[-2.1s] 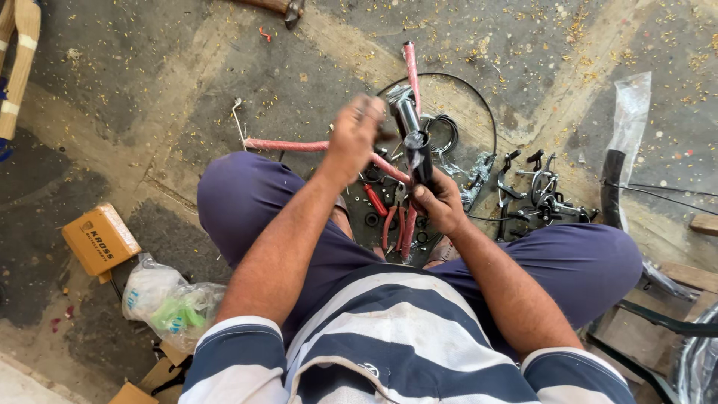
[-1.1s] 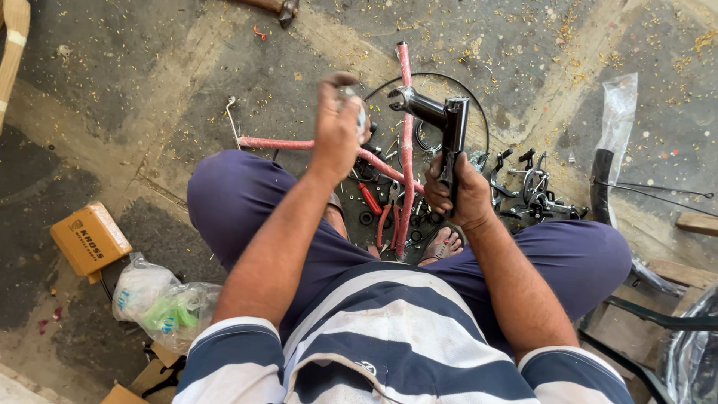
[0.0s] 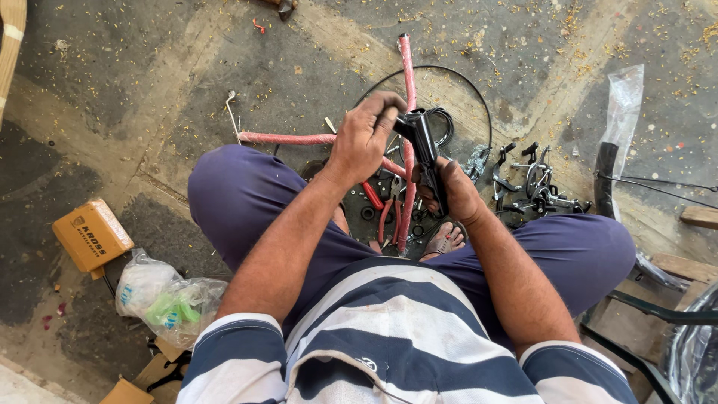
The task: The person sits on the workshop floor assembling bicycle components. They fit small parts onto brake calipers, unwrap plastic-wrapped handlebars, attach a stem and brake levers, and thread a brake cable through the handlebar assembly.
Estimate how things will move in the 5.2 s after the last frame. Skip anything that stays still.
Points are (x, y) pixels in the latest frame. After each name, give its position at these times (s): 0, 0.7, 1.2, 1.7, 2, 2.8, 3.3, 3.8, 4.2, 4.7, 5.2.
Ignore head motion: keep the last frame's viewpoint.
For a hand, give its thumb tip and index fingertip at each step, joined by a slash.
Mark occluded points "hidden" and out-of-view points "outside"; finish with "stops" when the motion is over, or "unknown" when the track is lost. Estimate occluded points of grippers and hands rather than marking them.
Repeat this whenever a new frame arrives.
black handlebar stem: (424, 146) (414, 156) (456, 122) (448, 121) (444, 116) (448, 123) (460, 149) (470, 117) (481, 113) (475, 116) (465, 120)
clear plastic wrap: hidden hidden (429, 87) (411, 88) (370, 119) (387, 101) (362, 124) (372, 106) (381, 86) (377, 104) (361, 146)
left hand: (392, 108)/(398, 105) (395, 139)/(389, 140) (430, 166)/(415, 160) (417, 144)/(414, 151) (378, 114)/(370, 118) (380, 95)/(388, 107) (347, 82)/(349, 95) (388, 108)/(379, 84) (394, 104)/(392, 97) (368, 103)/(369, 104) (358, 101)/(366, 127)
right hand: (458, 166)/(415, 177) (438, 188)/(413, 173) (481, 147)/(429, 147) (463, 151)/(420, 140) (450, 148)/(421, 146) (468, 153)/(436, 159) (467, 180)/(445, 192) (464, 146)/(452, 168) (483, 156)/(458, 177) (472, 153)/(453, 172) (446, 138)/(458, 142)

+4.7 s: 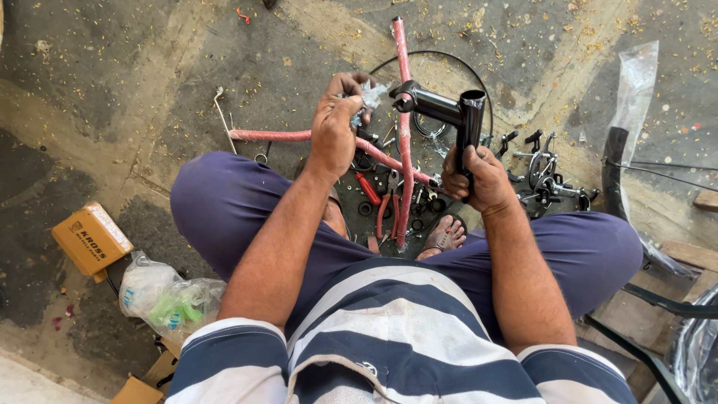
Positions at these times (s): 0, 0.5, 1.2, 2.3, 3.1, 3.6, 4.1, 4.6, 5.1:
black handlebar stem: (466, 119) (460, 114) (449, 124) stops
black handlebar stem: (475, 163) (475, 163) (459, 150) (460, 179) (431, 157) (465, 173) (468, 155) (481, 161) (496, 188)
clear plastic wrap: (369, 98) (354, 143) hidden hidden hidden hidden hidden hidden hidden
clear bluish plastic wrap: (476, 161) (476, 161) (463, 149) (367, 222) (375, 228) (366, 156) (449, 290) (453, 220) (419, 187)
left hand: (359, 98)/(361, 99) (349, 95)/(359, 122) (378, 101)/(387, 109) (422, 146)/(422, 110) (421, 136)/(425, 128) (395, 112)/(403, 102) (427, 169)/(427, 162) (410, 144)/(416, 141) (385, 108)/(373, 123)
right hand: (471, 146)/(451, 166) (446, 127)/(458, 131) (444, 176)/(456, 164) (573, 155)/(523, 146) (424, 160)/(427, 139) (467, 166)/(423, 172) (474, 157)/(424, 142) (460, 149)/(447, 143) (539, 140)/(505, 163)

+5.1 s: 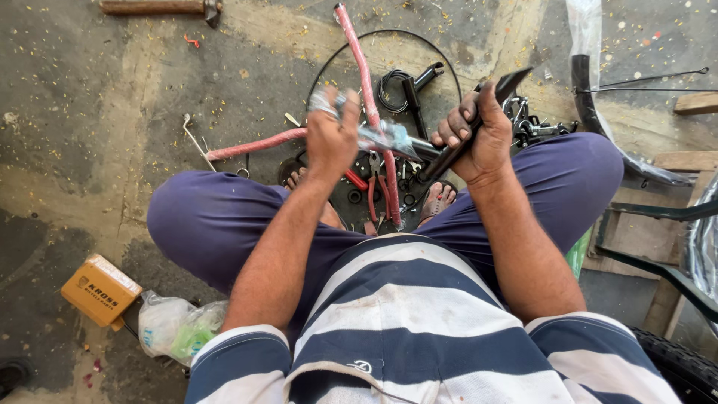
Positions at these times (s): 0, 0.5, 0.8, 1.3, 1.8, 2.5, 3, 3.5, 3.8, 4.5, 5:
black handlebar stem: (466, 135) (474, 137) (475, 141) (480, 106) (458, 128) (428, 152) hidden hidden hidden hidden hidden
clear bluish plastic wrap: (365, 129) (394, 137) (388, 136) (354, 147) (342, 180) (343, 130) (258, 190) (193, 235) hidden hidden hidden
plastic bag of white and green parts: (176, 328) (176, 328) (176, 328) (176, 328) (176, 328) (176, 328) (176, 328) (176, 328) (201, 314) (175, 319) (247, 318)
left hand: (346, 91)/(339, 109) (415, 155)/(415, 132) (400, 142)/(398, 140) (348, 116)/(340, 146) (332, 176)/(337, 168) (331, 130)/(343, 108) (331, 93)/(353, 81) (211, 235)/(193, 227) (237, 310)/(233, 308) (215, 290)/(185, 317) (274, 312)/(259, 314)
right hand: (501, 82)/(475, 114) (483, 109)/(470, 133) (512, 90)/(487, 118) (487, 59)/(488, 77) (410, 153)/(417, 132) (368, 136)/(349, 93) (342, 142)/(333, 123) (346, 164)/(330, 120) (426, 134)/(423, 112) (443, 144)/(437, 122) (436, 141)/(432, 121)

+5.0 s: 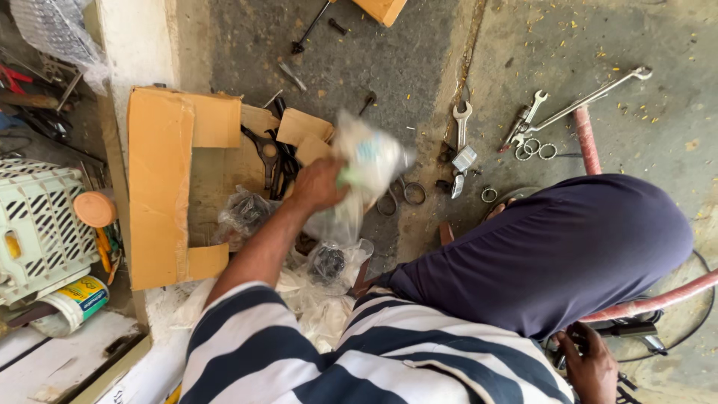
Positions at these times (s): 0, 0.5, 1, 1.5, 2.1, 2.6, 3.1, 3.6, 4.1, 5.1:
plastic bag of white and green parts: (361, 168) (365, 199) stops
long black stem bolt: (312, 27) (312, 27) (318, 21) hidden hidden (326, 77) (317, 77) (310, 76) (321, 90) (589, 74)
long black stem bolt: (366, 105) (349, 77) (362, 93) (374, 110) hidden hidden hidden hidden hidden (517, 207)
small cardboard strip: (305, 135) (305, 135) (305, 135) (305, 135) (305, 135) (312, 163) (339, 191) stops
left hand: (353, 172)/(347, 153) (356, 83)/(343, 66) (313, 45)/(295, 34) (369, 36)/(350, 42) (634, 240)/(653, 219) (333, 91)/(326, 90) (326, 162)/(321, 160) (307, 102)/(296, 99) (315, 107)/(307, 105) (561, 86)/(538, 91)
right hand: (557, 327)/(575, 317) (548, 329)/(565, 316) (545, 348)/(566, 336) (561, 334)/(580, 324) (657, 277)/(638, 270) (694, 379)/(674, 376) (638, 377)/(630, 373) (617, 390)/(615, 384) (595, 346)/(607, 338) (577, 248)/(590, 238)

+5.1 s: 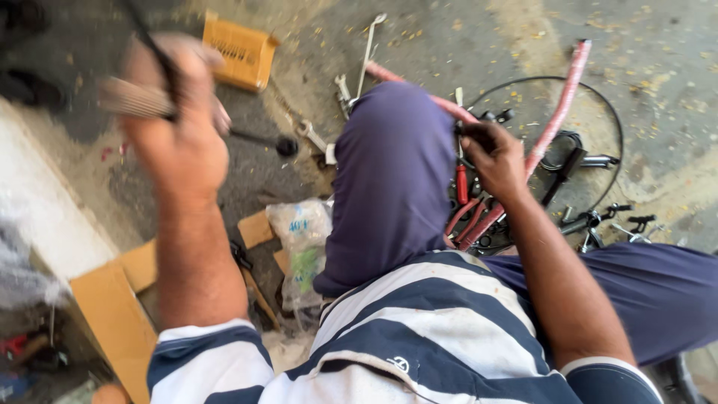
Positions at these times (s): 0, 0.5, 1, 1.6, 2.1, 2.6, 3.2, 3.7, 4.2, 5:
long black stem bolt: (155, 50) (326, 6) outside (497, 40) (475, 67) (473, 73) hidden hidden hidden (514, 95)
long black stem bolt: (252, 138) (480, 135) (447, 116) (455, 141) (442, 153) (445, 147) (479, 148) (490, 156) (480, 156) (441, 203)
left hand: (195, 64)/(211, 76) (510, 51)/(496, 74) (468, 52)/(473, 54) (493, 95)/(492, 90) (484, 110)/(479, 104) (484, 113)/(474, 106) unknown
right hand: (462, 142)/(465, 129) (470, 185)/(461, 177) (446, 171)/(432, 166) (429, 184)/(441, 182) (417, 188)/(417, 185) (418, 183)/(431, 172) (469, 183)/(480, 169) (473, 185)/(491, 175) (463, 185)/(487, 180) (489, 150)/(474, 150)

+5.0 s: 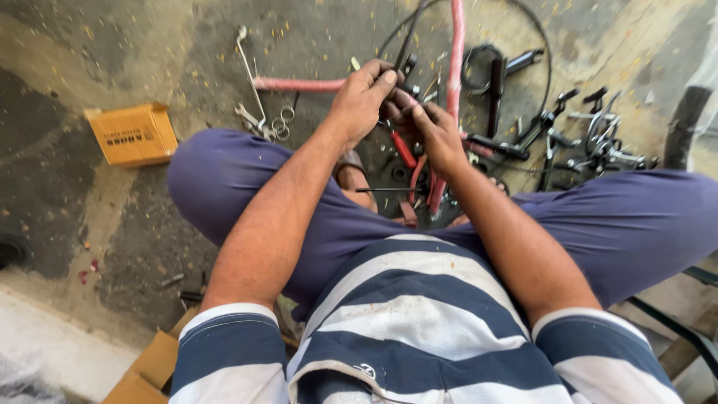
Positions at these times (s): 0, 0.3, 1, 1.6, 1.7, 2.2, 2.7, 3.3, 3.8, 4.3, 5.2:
black handlebar stem: (498, 81) (498, 81) (498, 81) (498, 81) (498, 81) (498, 81) (498, 81) (498, 81) (494, 69) (438, 80) (315, 33)
long black stem bolt: (408, 39) (365, 18) (360, 28) (367, 43) (370, 45) (369, 53) (373, 54) (392, 56) (370, 30) (360, 24) outside
left hand: (393, 74)/(401, 81) (390, 60)/(388, 53) (382, 58)/(380, 53) (382, 53)/(363, 25) (367, 38)/(353, 11) (367, 36)/(360, 22) (370, 32)/(364, 20) (407, 71)/(395, 40) outside outside outside
right hand: (414, 104)/(402, 109) (422, 110)/(408, 109) (415, 113)/(413, 103) (418, 114)/(429, 100) (427, 110)/(432, 98) (420, 104)/(411, 104) (420, 109)/(409, 109) (437, 78)/(449, 86) (466, 80)/(479, 74) (435, 117)/(448, 94) (447, 118)/(443, 94)

